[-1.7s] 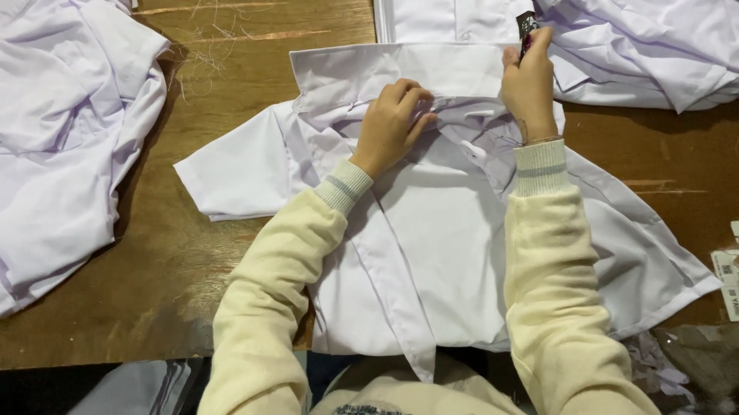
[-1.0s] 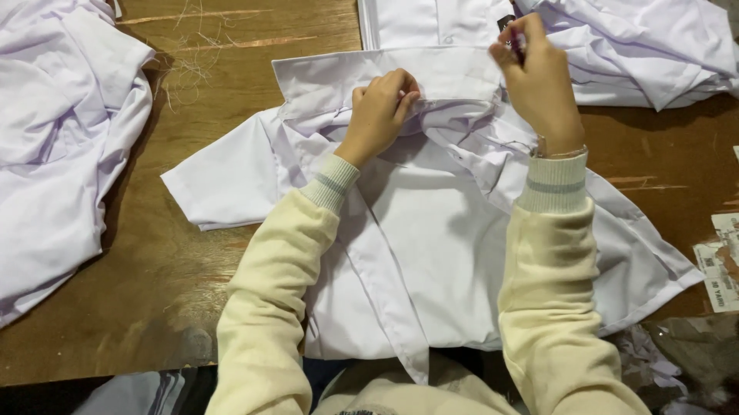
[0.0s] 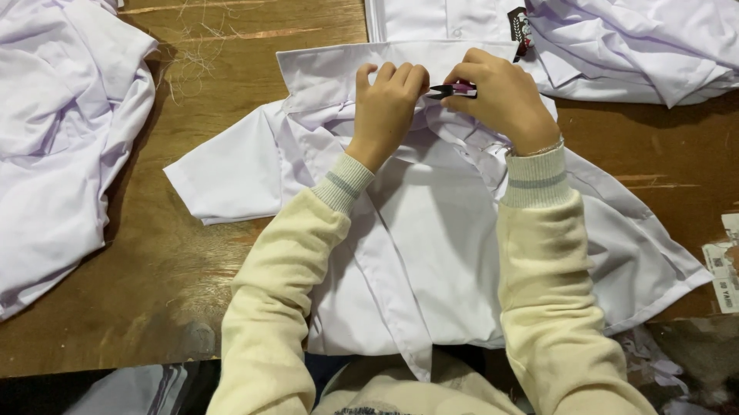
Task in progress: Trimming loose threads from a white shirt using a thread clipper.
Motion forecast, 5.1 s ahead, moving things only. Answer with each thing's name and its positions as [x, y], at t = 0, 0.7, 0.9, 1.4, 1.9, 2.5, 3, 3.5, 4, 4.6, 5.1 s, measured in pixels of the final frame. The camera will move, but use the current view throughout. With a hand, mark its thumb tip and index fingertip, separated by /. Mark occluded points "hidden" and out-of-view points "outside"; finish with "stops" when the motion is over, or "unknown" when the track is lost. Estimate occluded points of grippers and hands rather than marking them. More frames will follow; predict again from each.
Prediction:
black and magenta thread clipper: [454, 90] [454, 92] [454, 92] [481, 77] [540, 55] [554, 41] [470, 73] [479, 84] [471, 104] [463, 106] [463, 106]
left hand: [411, 77]/[417, 88] [411, 77]/[417, 89] [409, 78]/[417, 89] [336, 42]/[352, 32] [184, 46]/[190, 42] [259, 3]/outside [442, 119]/[433, 95] [436, 97]/[438, 101] [436, 105]/[437, 115] stops
right hand: [446, 103]/[452, 90] [450, 102]/[456, 91] [451, 102]/[457, 92] [471, 87]/[475, 72] [523, 65]/[532, 43] [525, 53]/[553, 41] [450, 108]/[474, 76] [472, 97]/[476, 75] [468, 117]/[469, 98] [464, 112]/[465, 98] [464, 110]/[465, 99]

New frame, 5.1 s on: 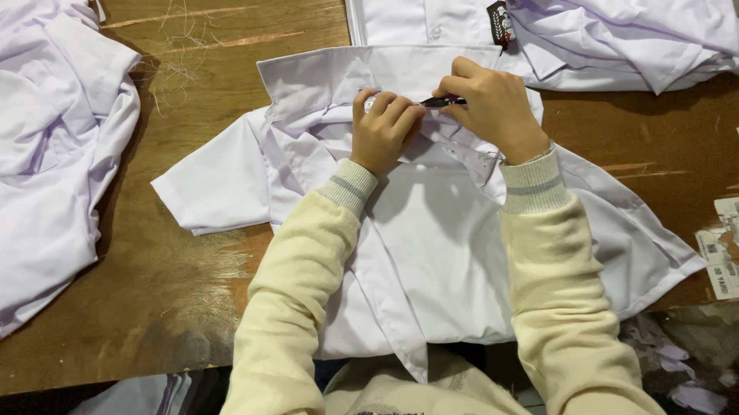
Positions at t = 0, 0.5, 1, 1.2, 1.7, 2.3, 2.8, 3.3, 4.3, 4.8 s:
black and magenta thread clipper: [443, 101] [446, 100] [495, 69] [501, 69] [487, 72] [474, 83] [453, 100] [447, 98] [447, 99] [487, 73]
left hand: [418, 105]/[419, 114] [418, 104]/[418, 113] [188, 5]/[186, 13] [174, 55]/[183, 56] [345, 59]/[338, 27] [417, 96]/[415, 101] [416, 93]/[414, 99] [414, 92]/[415, 96] [413, 91]/[416, 98] [306, 14]/[302, 24]
right hand: [445, 106]/[445, 95] [445, 106]/[448, 96] [482, 84]/[485, 56] [486, 83]/[491, 54] [474, 89]/[477, 63] [465, 102]/[467, 76] [450, 115]/[452, 95] [439, 113]/[445, 93] [437, 110]/[444, 95] [469, 90]/[475, 65]

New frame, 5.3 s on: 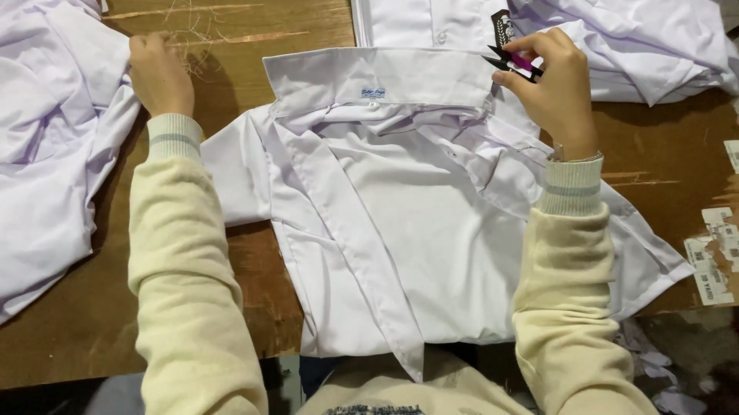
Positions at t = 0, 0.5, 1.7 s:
black and magenta thread clipper: [515, 63] [521, 59] [510, 45]
left hand: [172, 50]/[166, 40] [178, 54]/[170, 60] [401, 111]/[390, 44]
right hand: [497, 77]/[506, 51] [502, 69]/[514, 42] [491, 47]/[506, 42]

